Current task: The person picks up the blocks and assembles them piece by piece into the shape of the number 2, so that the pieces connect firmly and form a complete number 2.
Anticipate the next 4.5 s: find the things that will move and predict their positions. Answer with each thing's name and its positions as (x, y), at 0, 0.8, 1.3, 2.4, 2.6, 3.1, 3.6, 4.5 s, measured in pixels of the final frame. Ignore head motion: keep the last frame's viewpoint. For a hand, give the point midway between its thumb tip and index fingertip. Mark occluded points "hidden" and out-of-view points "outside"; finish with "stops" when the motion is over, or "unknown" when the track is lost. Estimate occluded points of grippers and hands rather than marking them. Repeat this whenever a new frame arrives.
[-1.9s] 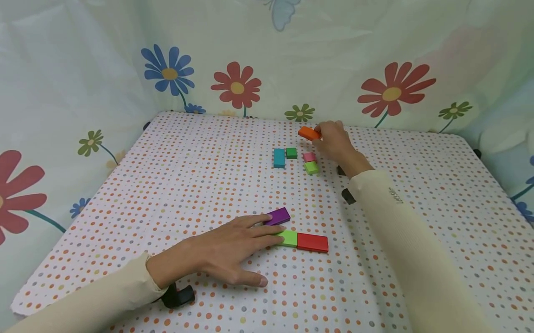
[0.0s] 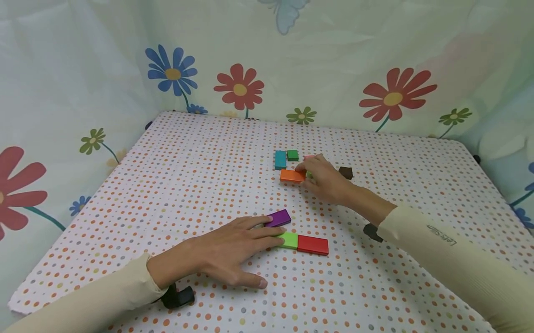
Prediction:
orange rectangular block: (292, 177) (300, 197) (300, 204) (299, 211) stops
right hand: (310, 178) (317, 197) (318, 203) (317, 209) stops

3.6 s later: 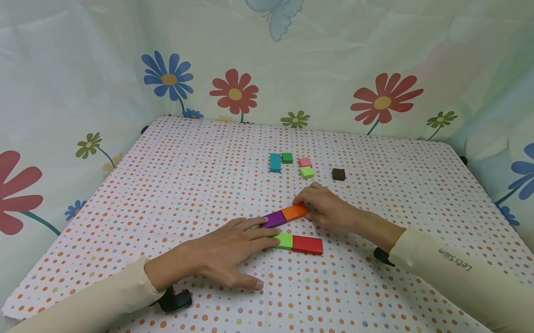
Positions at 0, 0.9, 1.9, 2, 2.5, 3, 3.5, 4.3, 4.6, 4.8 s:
right hand: (311, 211) (309, 210) (327, 190) (332, 185) (341, 177) (347, 170) (351, 173) (350, 174) (346, 177) (343, 179)

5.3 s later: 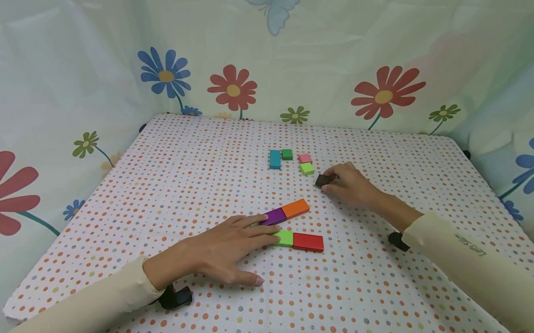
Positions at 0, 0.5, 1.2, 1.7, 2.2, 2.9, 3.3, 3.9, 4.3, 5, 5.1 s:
dark brown square block: (323, 180) (316, 191) (311, 196) stops
right hand: (335, 182) (328, 193) (325, 198) (324, 199) (324, 201) (325, 204) (324, 204) (329, 186) (329, 178) (327, 172) (326, 170)

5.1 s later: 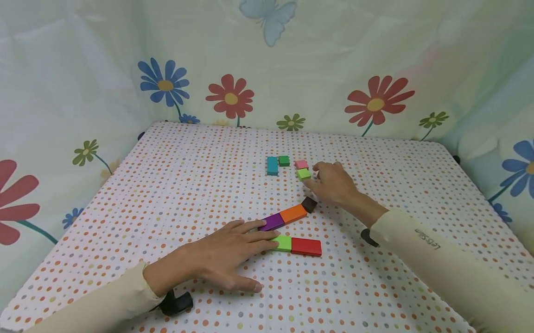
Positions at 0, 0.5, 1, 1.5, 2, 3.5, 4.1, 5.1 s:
small lime green square block: (304, 174) (304, 174) (303, 173) (304, 173) (303, 173) (313, 181) (313, 187) (313, 191)
right hand: (323, 175) (320, 174) (317, 174) (317, 175) (317, 178) (327, 182) (326, 188) (326, 193)

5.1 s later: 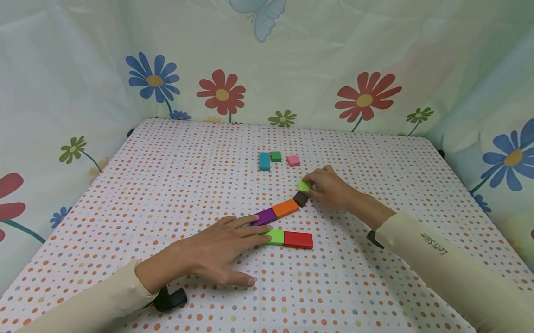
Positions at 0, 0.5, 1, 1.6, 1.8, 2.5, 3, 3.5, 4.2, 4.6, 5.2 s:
right hand: (317, 188) (317, 188) (319, 186) (298, 213) (298, 218) (298, 223) stops

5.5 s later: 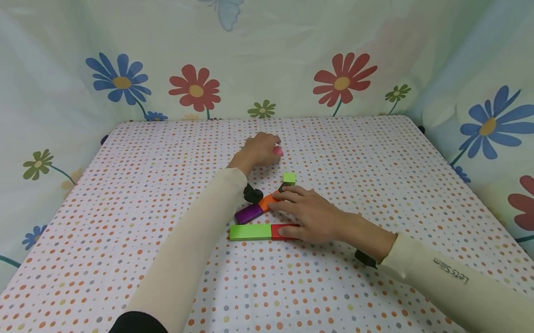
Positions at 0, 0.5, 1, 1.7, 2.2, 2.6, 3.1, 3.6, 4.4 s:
pink square block: (278, 151) (279, 151) (277, 151) (281, 157) (281, 161) (283, 166) stops
left hand: (291, 149) (291, 150) (287, 155) (293, 159) (295, 164) (296, 166) stops

